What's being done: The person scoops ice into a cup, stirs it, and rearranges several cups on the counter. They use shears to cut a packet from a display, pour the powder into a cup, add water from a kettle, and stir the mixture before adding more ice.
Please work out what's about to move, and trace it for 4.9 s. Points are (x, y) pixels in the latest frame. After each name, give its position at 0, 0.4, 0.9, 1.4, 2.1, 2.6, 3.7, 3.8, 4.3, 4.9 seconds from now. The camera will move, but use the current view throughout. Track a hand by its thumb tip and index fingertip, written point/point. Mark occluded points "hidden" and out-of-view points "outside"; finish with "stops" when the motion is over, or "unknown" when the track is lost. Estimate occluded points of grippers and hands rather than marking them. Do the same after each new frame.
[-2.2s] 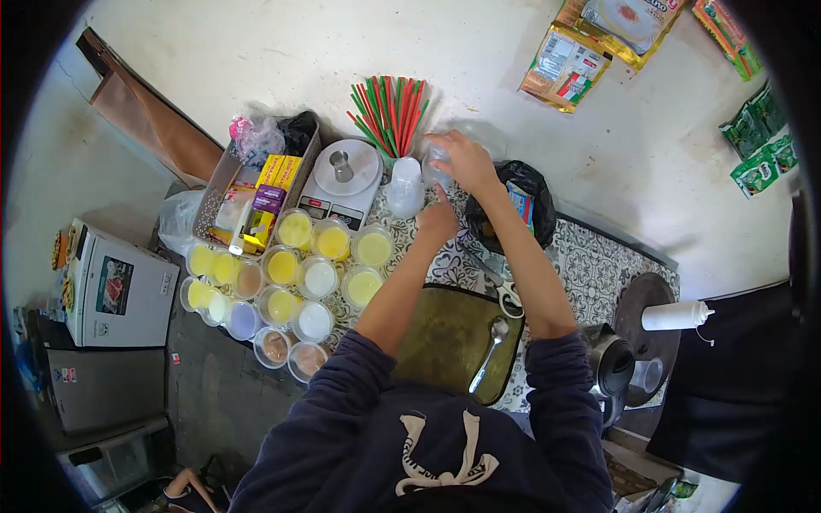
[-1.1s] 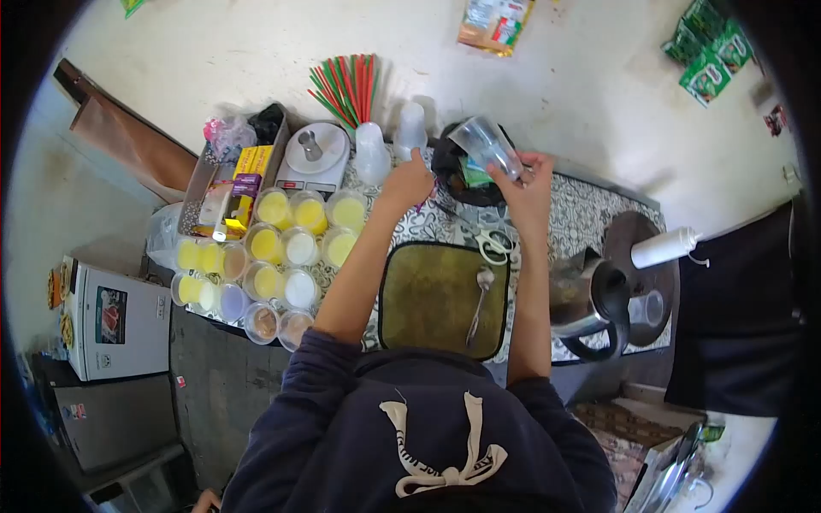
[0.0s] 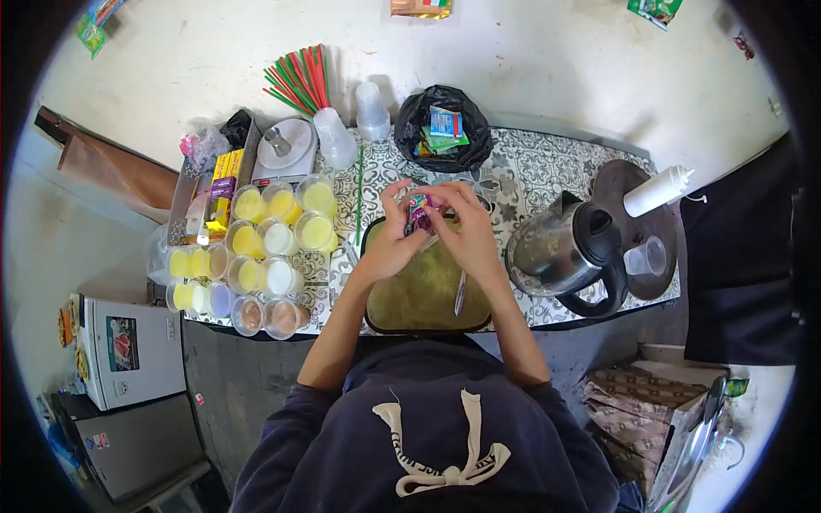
clear plastic cup: (426, 205) (414, 200) (424, 238) stops
purple drink powder sachet: (419, 214) (374, 217) (376, 208) (403, 221) (406, 221) (406, 216) (392, 212) (383, 218) (381, 218) (388, 208)
metal spoon: (460, 290) (460, 290) (460, 290) (460, 290) (460, 290) (460, 290) (460, 290) (460, 290) (462, 271) (441, 199)
left hand: (422, 234)/(405, 178) (386, 230)/(376, 183) (394, 227)/(360, 175) (421, 232)/(401, 178) (421, 238)/(411, 195) (421, 232)/(409, 191) (420, 220)/(383, 194) (421, 215)/(380, 191) (416, 230)/(383, 193) (411, 219)/(384, 187)
right hand: (431, 212)/(429, 187) (413, 216)/(420, 185) (423, 260)/(437, 238) (425, 225)/(425, 214) (417, 232)/(416, 218) (417, 223)/(431, 197) (425, 224)/(415, 203) (457, 226)/(449, 207) (470, 297)/(455, 288) (452, 206)/(449, 169)

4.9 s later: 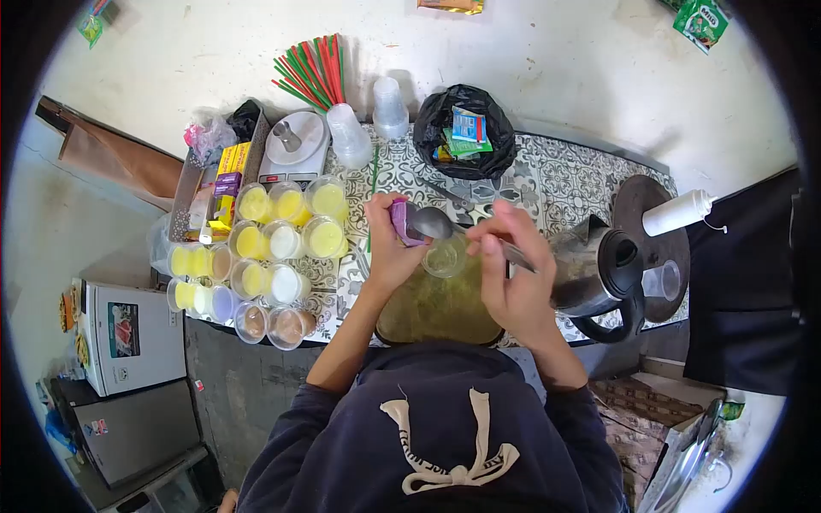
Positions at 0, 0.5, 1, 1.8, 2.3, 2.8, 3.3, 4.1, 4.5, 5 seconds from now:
purple drink powder sachet: (405, 222) (410, 225) (403, 224) (402, 219) (408, 220) (409, 223) (393, 222) (418, 189) (423, 195) (423, 194)
metal spoon: (475, 240) (425, 235) (443, 238) (457, 236) (463, 239) (466, 240) (496, 242) (454, 256) (452, 245) (446, 244)
left hand: (429, 234)/(402, 199) (425, 232)/(403, 204) (415, 230)/(394, 203) (419, 230)/(396, 198) (428, 233)/(403, 198) (432, 241)/(407, 201) (425, 231)/(399, 202) (429, 191)/(425, 176) (432, 199)/(434, 183) (427, 199)/(435, 182)
right hand: (483, 242)/(487, 205) (444, 254)/(433, 236) (457, 250)/(456, 254) (468, 246)/(478, 244) (473, 253)/(474, 254) (480, 256)/(493, 249) (538, 253)/(548, 247) (461, 288)/(450, 282) (474, 278)/(463, 266) (461, 277)/(449, 268)

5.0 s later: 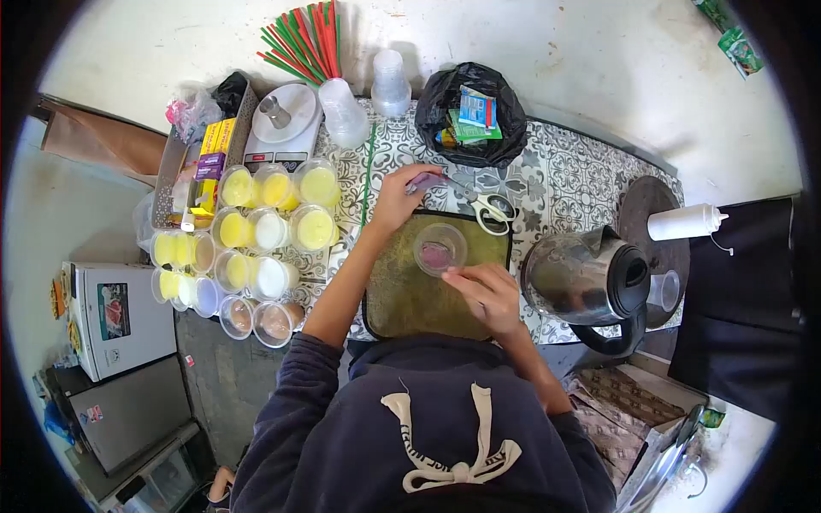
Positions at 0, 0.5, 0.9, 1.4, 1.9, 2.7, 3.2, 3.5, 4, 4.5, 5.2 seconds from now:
purple drink powder sachet: (423, 182) (406, 180) (415, 188) (417, 195) (410, 187) (406, 186) (420, 191) (419, 199) stops
metal spoon: (452, 262) (503, 249) (477, 223) (443, 218) (441, 227) (467, 216) (506, 257) (488, 261) (450, 268) (449, 263) (466, 252)
left hand: (427, 187)/(438, 170) (419, 189)/(411, 163) (427, 200)/(421, 158) (440, 211)/(415, 159) (421, 202)/(401, 149) (413, 196)/(404, 149) (408, 197)/(433, 181) (392, 210)/(431, 186) (451, 272)/(443, 214) (454, 279)/(456, 238) (460, 278)/(450, 232)
right hand: (462, 284)/(450, 275) (559, 257)/(552, 242) (515, 231)/(507, 219) (442, 224)/(445, 208) (438, 242)/(441, 230) (507, 242)/(498, 226) (559, 265)/(550, 248) (520, 265)/(507, 252) (463, 290)/(443, 272) (464, 283)/(442, 270) (637, 317)/(656, 315)

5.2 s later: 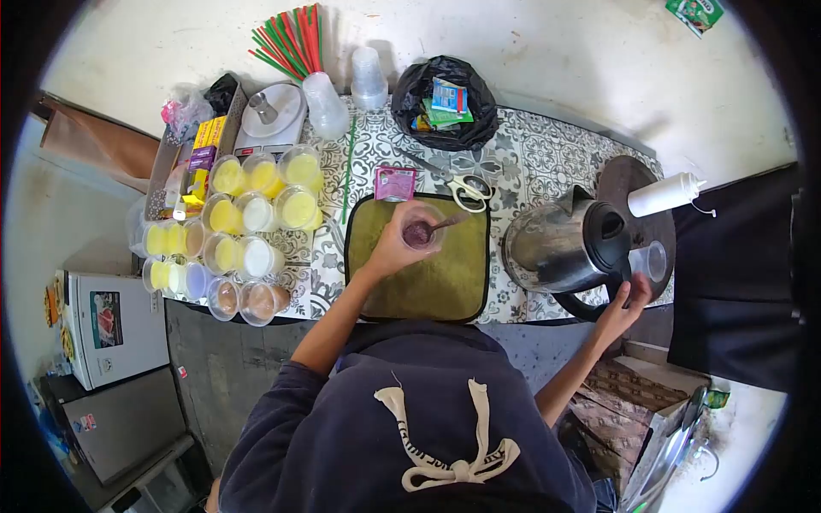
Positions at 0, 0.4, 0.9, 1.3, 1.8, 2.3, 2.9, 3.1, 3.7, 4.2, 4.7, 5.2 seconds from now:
steel electric kettle with black lid and handle: (568, 246) (567, 244) (536, 269) (500, 251) (495, 244) (500, 243) (502, 245) (504, 247) (505, 248) (503, 249) (499, 251) (507, 259)
right hand: (622, 277)/(642, 276) (602, 285)/(615, 286) (579, 306)/(614, 278) (544, 288)/(573, 256) (536, 277)/(561, 242) (533, 276)/(558, 236) (532, 277)/(559, 237) (537, 276)/(561, 238) (536, 277)/(559, 237) (533, 275)/(558, 235) (529, 273)/(552, 234) (536, 274)/(559, 241)

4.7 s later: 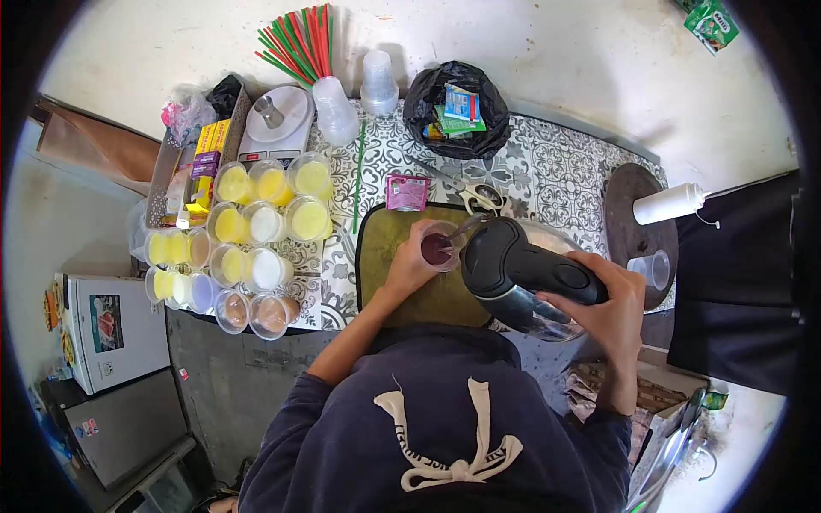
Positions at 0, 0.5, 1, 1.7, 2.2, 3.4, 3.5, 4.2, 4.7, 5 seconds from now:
clear plastic cup: (441, 246) (441, 245) (440, 247) (462, 199) (495, 145) (483, 114) (482, 127) (454, 200) (457, 180) (461, 159)
metal spoon: (462, 228) (463, 227) (463, 229) (496, 174) (525, 124) (512, 101) (501, 119) (480, 219) (503, 184) (500, 144)
steel electric kettle with black lid and handle: (525, 276) (531, 283) (575, 262) (615, 273) stops
left hand: (456, 258)/(436, 222) (458, 257)/(438, 222) (458, 266)/(446, 227) (473, 229)/(482, 185) (515, 169)/(524, 129) (515, 140)/(498, 89) (509, 153)/(491, 104) (479, 222)/(460, 173) (475, 213)/(477, 161) (478, 195)/(484, 141)
right hand: (548, 293)/(572, 256) (555, 294)/(577, 261) (609, 279)/(631, 267) (546, 214)/(567, 177) (543, 98)/(524, 106) (529, 91)/(512, 87) (521, 106)/(512, 101) (486, 228)/(475, 215) (492, 191)/(482, 184) (497, 149)/(481, 150)

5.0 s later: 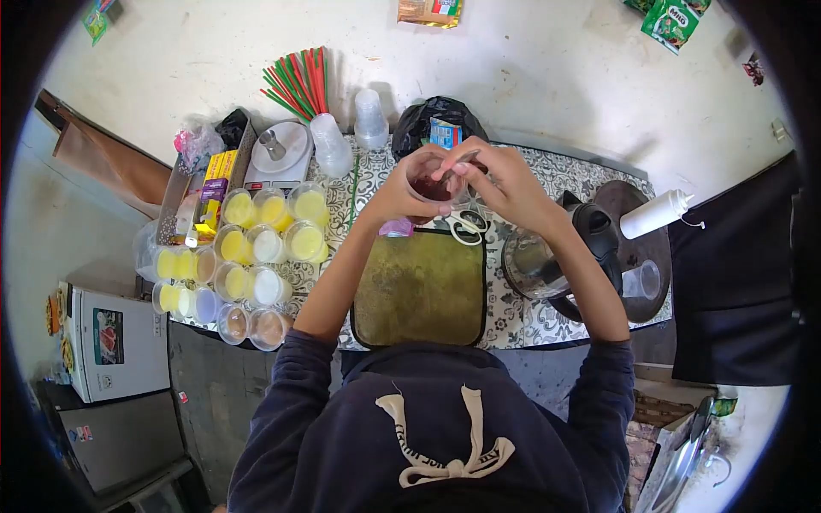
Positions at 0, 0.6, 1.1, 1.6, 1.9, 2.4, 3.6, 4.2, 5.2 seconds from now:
clear plastic cup: (434, 181) (425, 166) (428, 172) (425, 192) (423, 196) (427, 213) (428, 198) (421, 201) (423, 233)
metal spoon: (459, 163) (444, 155) (447, 154) (439, 176) (439, 172) (443, 203) (445, 185) (438, 184) (445, 226)
left hand: (449, 211)/(454, 165) (444, 193)/(445, 147) (448, 198)/(446, 151) (446, 216)/(442, 167) (446, 222)/(438, 173) (453, 224)/(433, 184) (448, 222)/(443, 176) (448, 217)/(428, 177) (450, 246)/(428, 208)
right hand: (456, 167)/(444, 169) (449, 149)/(437, 147) (448, 159)/(437, 157) (441, 182)/(432, 176) (435, 183)/(427, 178) (442, 203)/(436, 194) (443, 194)/(434, 188) (439, 183)/(433, 180) (447, 230)/(445, 218)

